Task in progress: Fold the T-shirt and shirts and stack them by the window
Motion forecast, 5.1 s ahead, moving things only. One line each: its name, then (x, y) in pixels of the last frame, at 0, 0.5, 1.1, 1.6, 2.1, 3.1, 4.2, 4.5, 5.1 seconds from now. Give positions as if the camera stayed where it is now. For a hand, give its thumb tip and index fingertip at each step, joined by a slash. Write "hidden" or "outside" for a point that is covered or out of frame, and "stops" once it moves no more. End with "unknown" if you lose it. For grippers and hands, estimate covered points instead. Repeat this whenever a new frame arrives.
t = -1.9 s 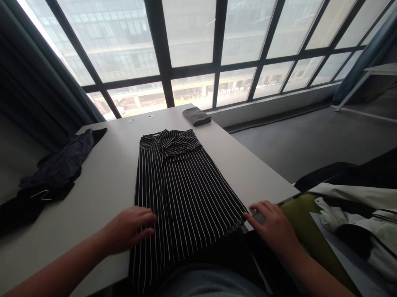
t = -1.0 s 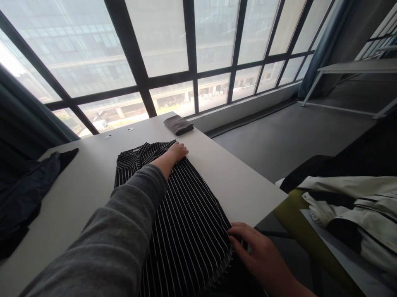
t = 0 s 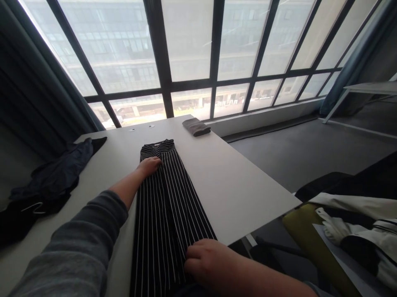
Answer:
black shirt with white stripes: (167, 210) (167, 212) (169, 208) (165, 206) (168, 203) (167, 206) (168, 221) (167, 201) (167, 196)
left hand: (157, 165)/(162, 165) (166, 184)/(164, 178) (193, 256)/(195, 232) (194, 246)/(202, 240) (192, 251)/(194, 240) outside/(165, 279) outside (124, 241)/(132, 232) (150, 219)/(150, 208)
right hand: (192, 274)/(196, 275) (200, 267)/(190, 261) (161, 161)/(161, 157) (158, 156)/(161, 153) (160, 160)/(161, 155) (212, 279)/(184, 261) (226, 246)/(213, 247) (200, 201)/(201, 203) (189, 200)/(187, 194)

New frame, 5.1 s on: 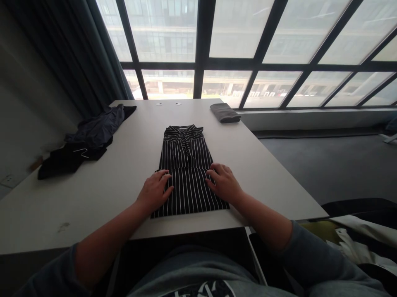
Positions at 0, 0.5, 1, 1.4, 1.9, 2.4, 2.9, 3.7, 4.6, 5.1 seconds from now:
black shirt with white stripes: (187, 171) (188, 178) (189, 186) (189, 182) (189, 174) (190, 191) (190, 190) (192, 188) (186, 179) (187, 172)
left hand: (170, 186)/(170, 176) (177, 206)/(184, 190) (167, 139)/(165, 133) (173, 133)/(169, 127) (171, 133)/(170, 124) (167, 164)/(171, 165) (176, 174)/(184, 166) (167, 205)/(173, 193) (153, 172)/(154, 172) (163, 155)/(162, 157)
right hand: (208, 180)/(206, 174) (203, 198)/(199, 181) (202, 139)/(200, 135) (199, 131)/(198, 128) (204, 131)/(204, 127) (215, 161)/(204, 157) (210, 166)/(201, 169) (210, 187)/(201, 174) (219, 167)/(217, 166) (206, 154)/(204, 154)

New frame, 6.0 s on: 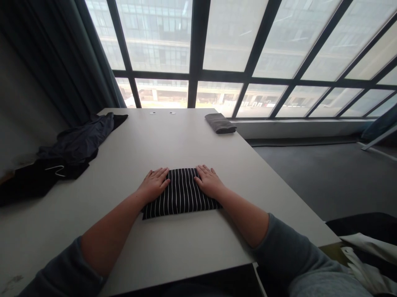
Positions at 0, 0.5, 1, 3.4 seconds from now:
black shirt with white stripes: (182, 192) (181, 201) (181, 213) (219, 120)
left hand: (169, 180)/(169, 170) (170, 182)/(165, 180) (179, 185)/(177, 187) (150, 179)/(150, 182)
right hand: (195, 177)/(196, 167) (199, 180)/(198, 174) (198, 180)/(195, 167) (225, 125)/(229, 121)

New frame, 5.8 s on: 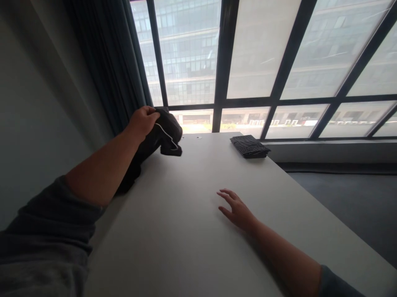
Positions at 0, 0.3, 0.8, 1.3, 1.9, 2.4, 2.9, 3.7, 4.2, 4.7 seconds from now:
navy polo shirt with white trim: (155, 140) (195, 180) (197, 181) (197, 183) stops
left hand: (158, 113)/(156, 115) (195, 178)/(192, 179) (202, 204)/(202, 202) (198, 201)/(196, 199) (197, 196)/(194, 195) (202, 211)/(200, 203) (190, 196)/(190, 191) (202, 207)/(206, 204) (207, 210)/(207, 215) (211, 217)/(210, 212)
right hand: (220, 207)/(216, 193) (213, 206)/(215, 185) (206, 209)/(212, 184) (210, 210)/(204, 198) (221, 196)/(220, 197) (222, 197)/(221, 194) (222, 197)/(219, 194) (215, 202)/(216, 202) (221, 199)/(223, 195) (218, 212)/(208, 202)

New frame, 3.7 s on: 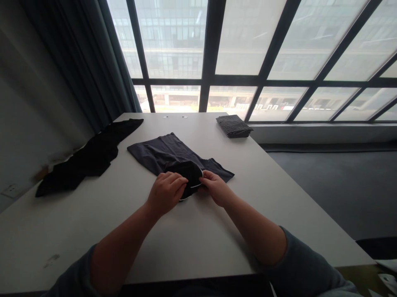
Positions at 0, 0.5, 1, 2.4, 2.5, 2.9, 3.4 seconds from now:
left hand: (184, 184)/(188, 181) (188, 187)/(189, 191) (193, 192)/(192, 188) (176, 191)/(181, 188) (181, 191)/(183, 191) (181, 186)/(181, 191) (183, 193)/(181, 193)
right hand: (196, 179)/(198, 178) (202, 174)/(205, 171) (199, 187)/(190, 178) (217, 169)/(212, 165) (211, 175)/(204, 168) (191, 196)/(186, 181) (200, 200)/(188, 201)

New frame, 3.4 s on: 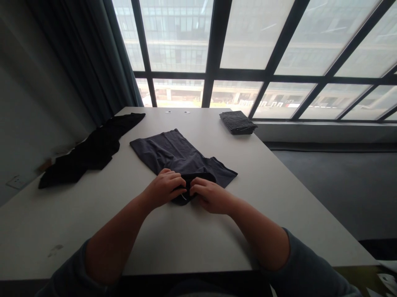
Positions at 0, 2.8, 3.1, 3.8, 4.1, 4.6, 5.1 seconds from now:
navy polo shirt with white trim: (180, 158) hidden hidden (204, 217) (185, 186) (184, 192) (184, 192)

